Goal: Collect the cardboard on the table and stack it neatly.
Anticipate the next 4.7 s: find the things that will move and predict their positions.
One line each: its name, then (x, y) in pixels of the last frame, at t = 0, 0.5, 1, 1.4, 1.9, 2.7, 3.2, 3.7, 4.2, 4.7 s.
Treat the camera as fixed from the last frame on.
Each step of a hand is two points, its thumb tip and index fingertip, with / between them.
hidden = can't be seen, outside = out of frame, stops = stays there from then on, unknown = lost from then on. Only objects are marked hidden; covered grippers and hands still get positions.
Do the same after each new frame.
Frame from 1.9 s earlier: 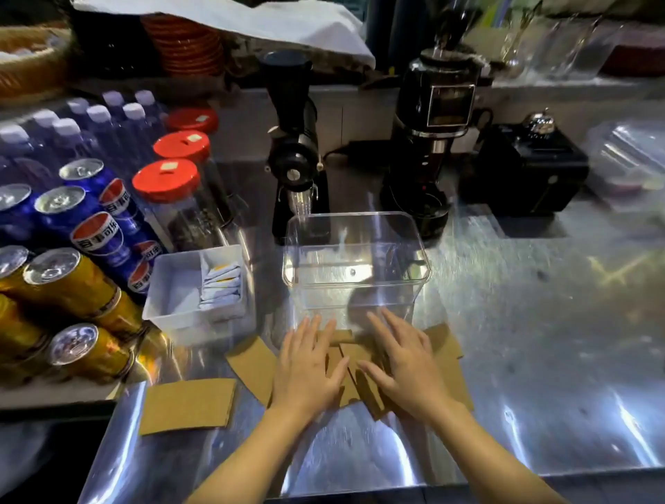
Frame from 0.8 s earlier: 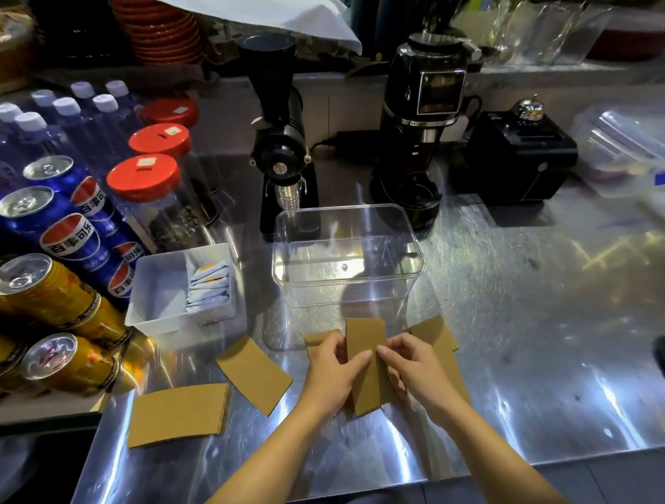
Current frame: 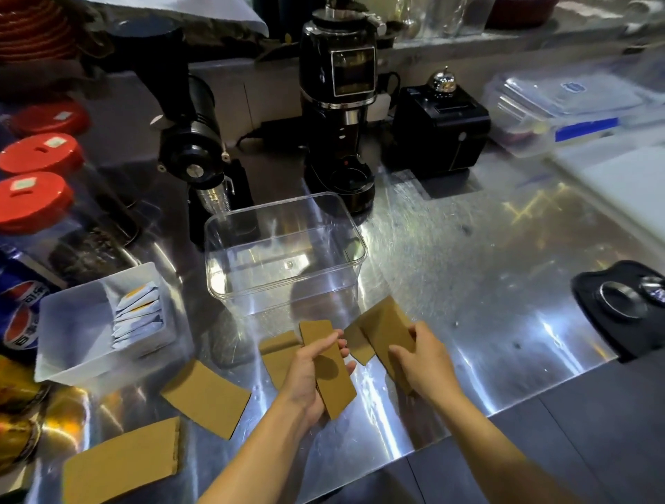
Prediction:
brown cardboard sleeve: (328, 369) (325, 379) (323, 381) (312, 376) (299, 387) (239, 406) (248, 390) (295, 376) (273, 393) (168, 451)
brown cardboard sleeve: (393, 339) (339, 366) (326, 379) (313, 375) hidden hidden hidden hidden hidden hidden
brown cardboard sleeve: (359, 342) (359, 342) (370, 328) (367, 326) (331, 365) (244, 403) (252, 388) hidden hidden hidden
brown cardboard sleeve: (279, 356) (279, 356) (279, 356) (279, 356) (279, 356) (281, 376) (298, 351) (328, 351) (262, 387) (130, 469)
left hand: (342, 336)/(348, 336) (347, 349)/(363, 340) (328, 340)/(341, 335) (314, 336)/(328, 331) (311, 326)/(346, 337) (241, 355)/(245, 356) (237, 346)/(247, 338) (290, 326)/(315, 330) (280, 354)/(277, 324) (157, 407)/(160, 387)
right hand: (388, 343)/(400, 331) (346, 350)/(352, 345) (366, 329)/(405, 300) (375, 311)/(385, 307) (321, 329)/(329, 314) (289, 381)/(274, 327) (308, 333)/(308, 317) (331, 327)/(338, 308) (283, 339)/(289, 332) (204, 406)/(238, 360)

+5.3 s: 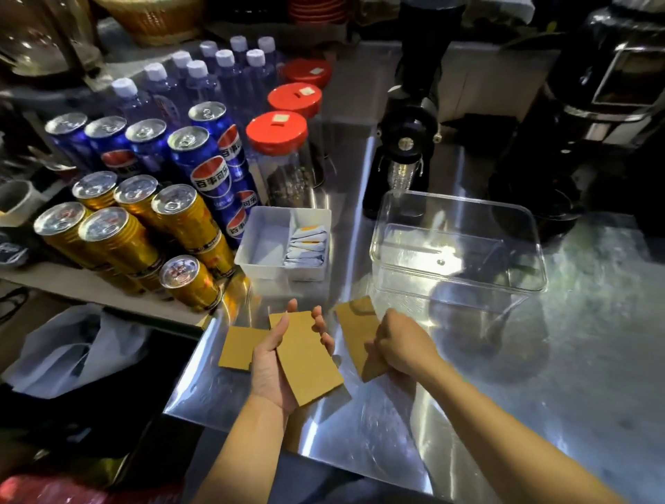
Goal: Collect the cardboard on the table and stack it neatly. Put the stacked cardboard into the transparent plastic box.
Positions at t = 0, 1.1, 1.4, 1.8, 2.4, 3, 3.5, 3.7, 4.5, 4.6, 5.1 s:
brown cardboard sleeve: (306, 357) (403, 388) (433, 360) (429, 350) (425, 345) (425, 345) (418, 339) (382, 320) (267, 351) (267, 351) (352, 346)
brown cardboard sleeve: (363, 337) (414, 387) hidden hidden hidden hidden hidden hidden hidden hidden hidden
small stack of cardboard sleeves: (242, 348) (242, 348) (242, 348) (242, 348) (242, 348) (242, 348) (242, 348) (242, 348) (274, 364) (273, 363) hidden
left hand: (297, 317)/(303, 298) (433, 390)/(440, 337) (419, 394)/(422, 379) (418, 341)/(416, 337) (400, 316)/(414, 332) (397, 349)/(399, 333) (387, 335)/(390, 318) (351, 311)/(353, 295) (241, 338)/(228, 332) (247, 339)/(227, 333) (339, 346)/(338, 334)
right hand: (366, 340)/(382, 329) (418, 361)/(407, 326) (447, 351)/(452, 332) (449, 341)/(450, 343) (450, 330)/(447, 336) (448, 334)/(447, 330) (453, 350)/(453, 334) (418, 327)/(424, 311) (285, 353)/(301, 339) (278, 353)/(305, 334) (371, 353)/(371, 340)

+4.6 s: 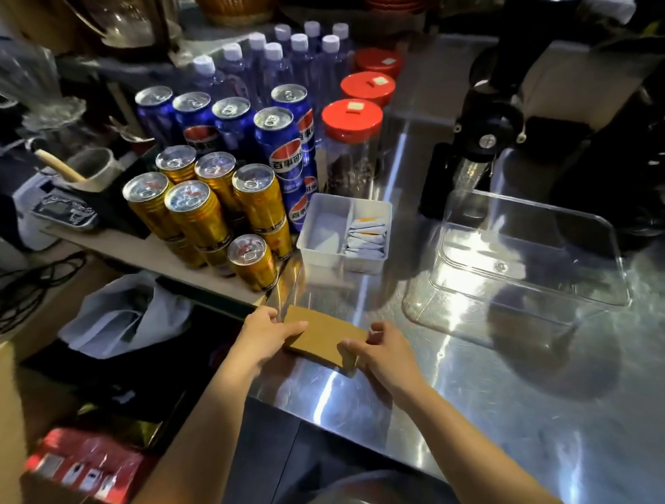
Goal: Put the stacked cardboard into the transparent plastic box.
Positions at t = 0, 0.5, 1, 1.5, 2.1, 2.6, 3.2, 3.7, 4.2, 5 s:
brown cardboard sleeve: (324, 337) (414, 341) (499, 353) (497, 352) (484, 355) (492, 355) (537, 274) (518, 243) (506, 241) (508, 238)
left hand: (305, 323)/(283, 315) (401, 340)/(398, 328) (483, 362)/(475, 329) (482, 315)/(476, 328) (481, 377)/(473, 331) (460, 364)/(471, 333) (505, 268)/(508, 234) (498, 233)/(493, 237) (490, 230)/(481, 238) (486, 216)/(464, 208)
right hand: (340, 340)/(362, 324) (435, 350)/(435, 338) (525, 383)/(538, 351) (525, 335)/(522, 339) (530, 346)/(521, 348) (504, 383)/(528, 345) (569, 301)/(596, 273) (551, 249)/(548, 247) (533, 248)/(544, 254) (540, 236)/(543, 247)

